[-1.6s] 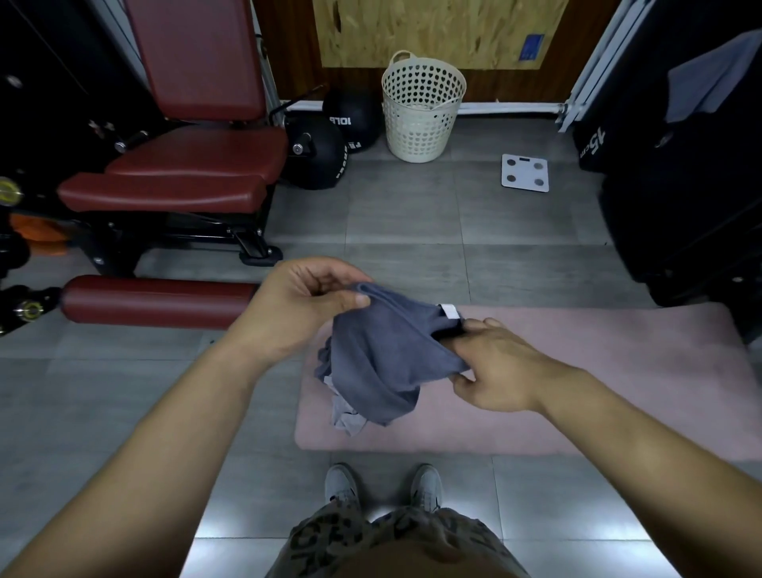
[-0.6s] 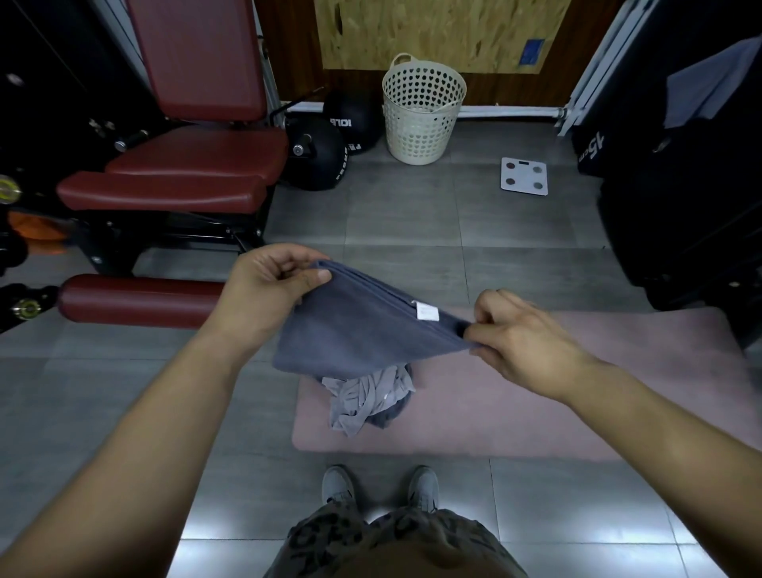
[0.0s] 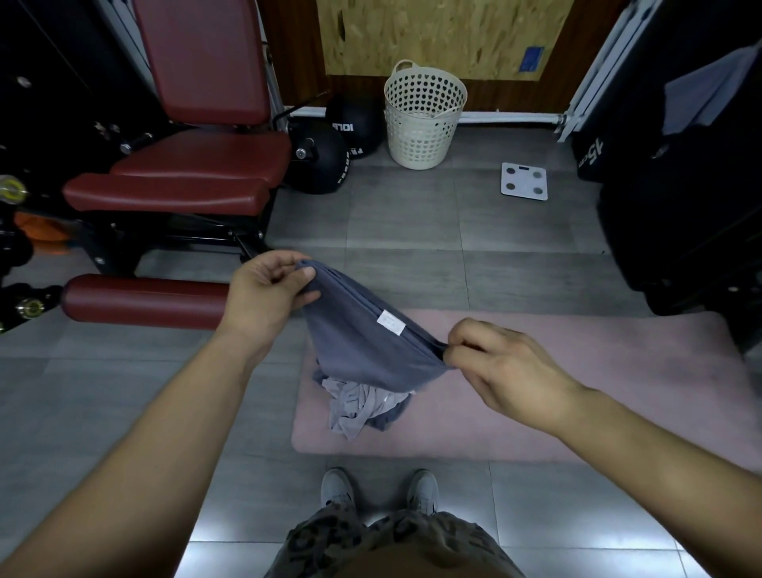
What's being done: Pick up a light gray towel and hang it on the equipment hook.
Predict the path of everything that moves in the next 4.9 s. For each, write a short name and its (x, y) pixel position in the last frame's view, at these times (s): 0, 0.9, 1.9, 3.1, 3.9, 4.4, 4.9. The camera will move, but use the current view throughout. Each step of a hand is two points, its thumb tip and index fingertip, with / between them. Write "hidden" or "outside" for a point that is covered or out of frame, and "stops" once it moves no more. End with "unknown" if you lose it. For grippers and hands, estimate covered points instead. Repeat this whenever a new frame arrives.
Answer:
dark blue-gray towel: (367, 336) (419, 326) (334, 319) (391, 331) (402, 352) (405, 364) (505, 343)
left hand: (309, 272)/(312, 263) (319, 279)/(322, 278) (288, 193)/(329, 212) (333, 278)/(362, 289) (330, 332)/(343, 326) (363, 376)/(362, 335) (451, 315)/(458, 306)
right hand: (467, 354)/(451, 359) (489, 287)/(495, 268) (458, 401)/(457, 399) (473, 273)/(436, 276) (467, 304)/(452, 292) (459, 372)/(455, 333) (565, 352)/(557, 345)

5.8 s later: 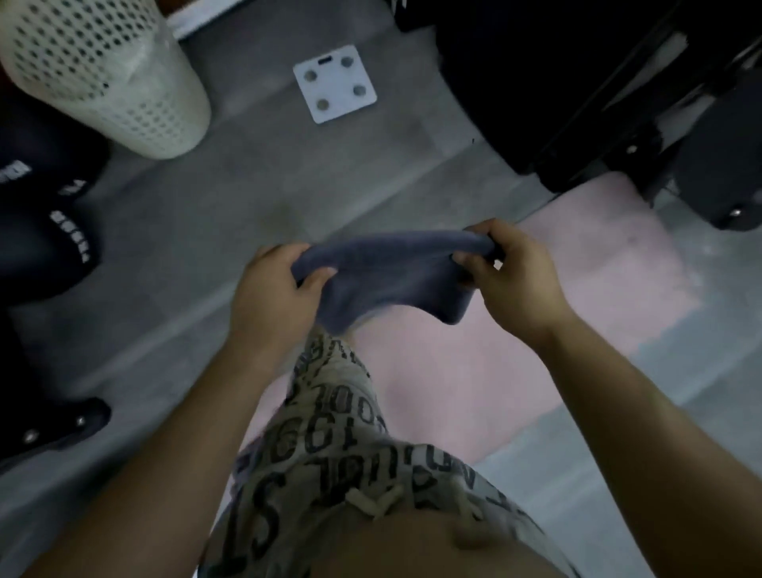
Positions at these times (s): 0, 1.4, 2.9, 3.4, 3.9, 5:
dark blue-gray towel: (393, 272) outside outside outside outside hidden
left hand: (313, 270)/(319, 268) outside outside outside outside (387, 312)/(414, 342)
right hand: (470, 254)/(463, 253) outside outside outside outside (307, 278)/(298, 316)

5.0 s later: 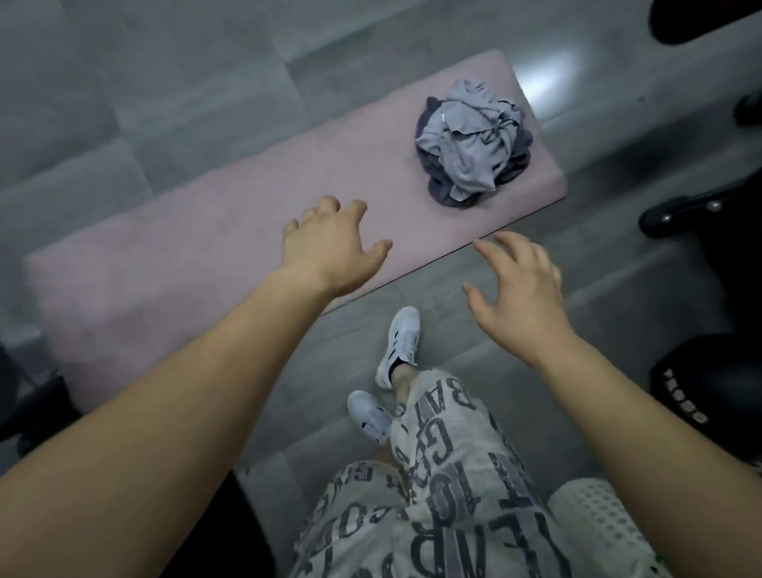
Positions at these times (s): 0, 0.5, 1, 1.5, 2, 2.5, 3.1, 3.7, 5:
light gray towel: (472, 141) (472, 141) (472, 141) (472, 141) (472, 141) (475, 139) (496, 24) outside outside
left hand: (387, 237)/(359, 207) outside outside outside (463, 60)/(496, 73) (467, 88)/(487, 93) outside outside outside
right hand: (468, 288)/(480, 248) (464, 95)/(485, 66) outside outside (474, 71)/(491, 99) (481, 105)/(478, 120) outside/(525, 1) outside outside

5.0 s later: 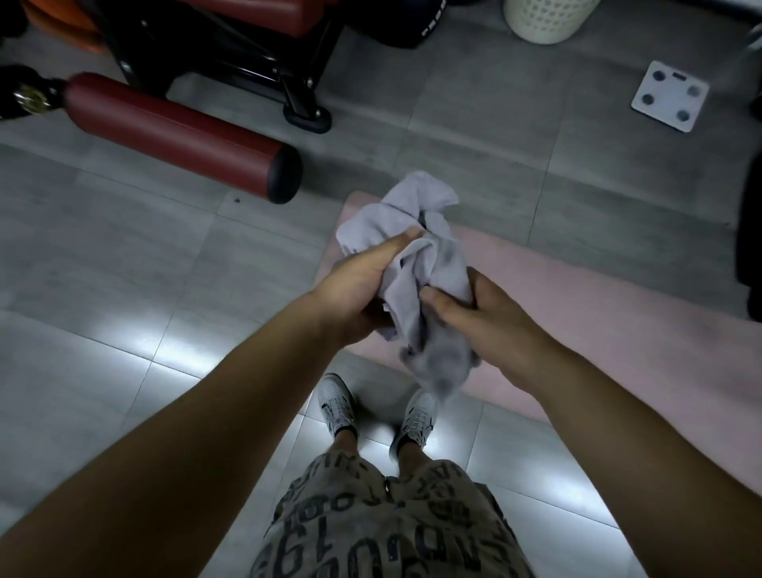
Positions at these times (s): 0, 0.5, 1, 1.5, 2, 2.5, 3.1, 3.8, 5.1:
light gray towel: (417, 274) (421, 297) (430, 288) (430, 259) (406, 257) (419, 285) (419, 242) (373, 265) (462, 314)
left hand: (429, 219)/(432, 259) (439, 317)/(444, 304) (426, 206)/(435, 234) (383, 221)/(414, 237) (371, 243)/(407, 244) (410, 238)/(410, 242) (434, 191)/(414, 203) (277, 184)/(303, 184) (474, 299)/(455, 276)
right hand: (425, 287)/(421, 271) (449, 214)/(433, 225) (428, 241)/(432, 246) (414, 290)/(436, 230) (449, 232)/(445, 218) (408, 194)/(403, 219) (464, 185)/(465, 179) (468, 312)/(488, 318) (478, 252)/(475, 268)

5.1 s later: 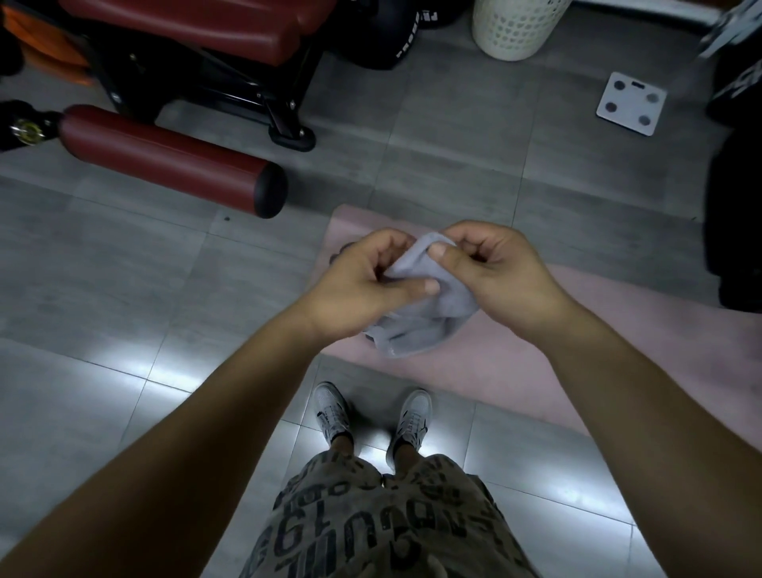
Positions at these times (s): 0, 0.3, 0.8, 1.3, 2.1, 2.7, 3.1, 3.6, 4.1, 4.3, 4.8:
light gray towel: (423, 298) (394, 266) (386, 274) (413, 314) (383, 312) (369, 336) (374, 304) (430, 308) (382, 291) (383, 284) (420, 323)
left hand: (432, 284)/(418, 267) (361, 195)/(368, 204) (321, 173)/(330, 181) (414, 295)/(427, 271) (364, 282)/(373, 284) (397, 294)/(408, 294) (321, 245)/(323, 243) (418, 285)/(428, 253) (357, 233)/(354, 236) (322, 228)/(322, 230) (424, 279)/(429, 280)
right hand: (434, 244)/(432, 257) (422, 278)/(445, 295) (431, 298)/(471, 306) (434, 302)/(446, 301) (459, 290)/(463, 305) (403, 316)/(406, 311) (427, 297)/(473, 305) (439, 282)/(456, 279) (447, 303)/(490, 310) (455, 295)/(499, 306) (443, 283)/(454, 292)

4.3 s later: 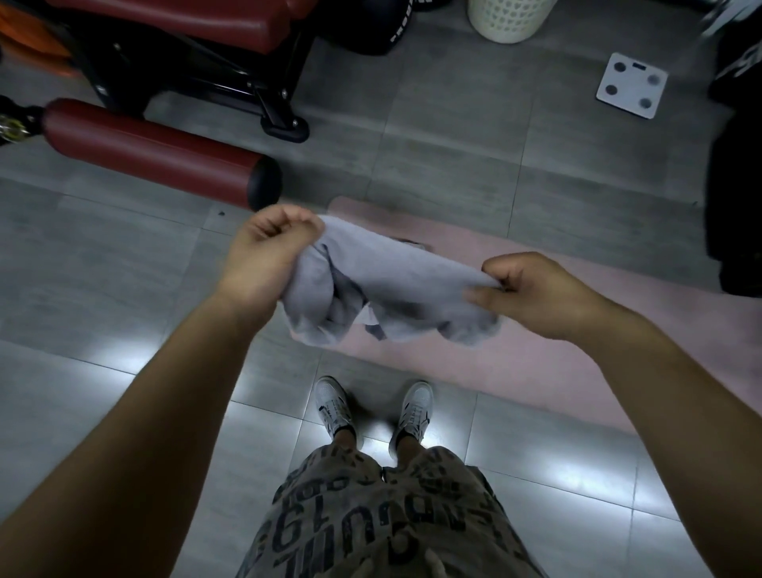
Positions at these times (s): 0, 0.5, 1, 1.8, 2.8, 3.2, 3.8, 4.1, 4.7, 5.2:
light gray towel: (383, 284) (423, 324) (406, 297) (421, 315) (409, 325) (430, 317) (421, 326) (393, 308) (397, 306) (384, 289)
left hand: (319, 226)/(319, 229) (426, 278)/(431, 279) (345, 237)/(344, 245) (387, 263)/(390, 270) (410, 278)/(412, 271) (409, 290)/(414, 279) (419, 296)/(423, 282) (390, 264)/(404, 256) (399, 260)/(407, 255) (362, 236)/(372, 230)
right hand: (458, 293)/(504, 303) (446, 282)/(458, 291) (470, 285)/(498, 310) (493, 281)/(495, 299) (436, 294)/(437, 297) (431, 288)/(431, 290) (420, 274)/(433, 286) (416, 307)/(419, 313) (429, 300)/(432, 296) (424, 342)/(446, 346)

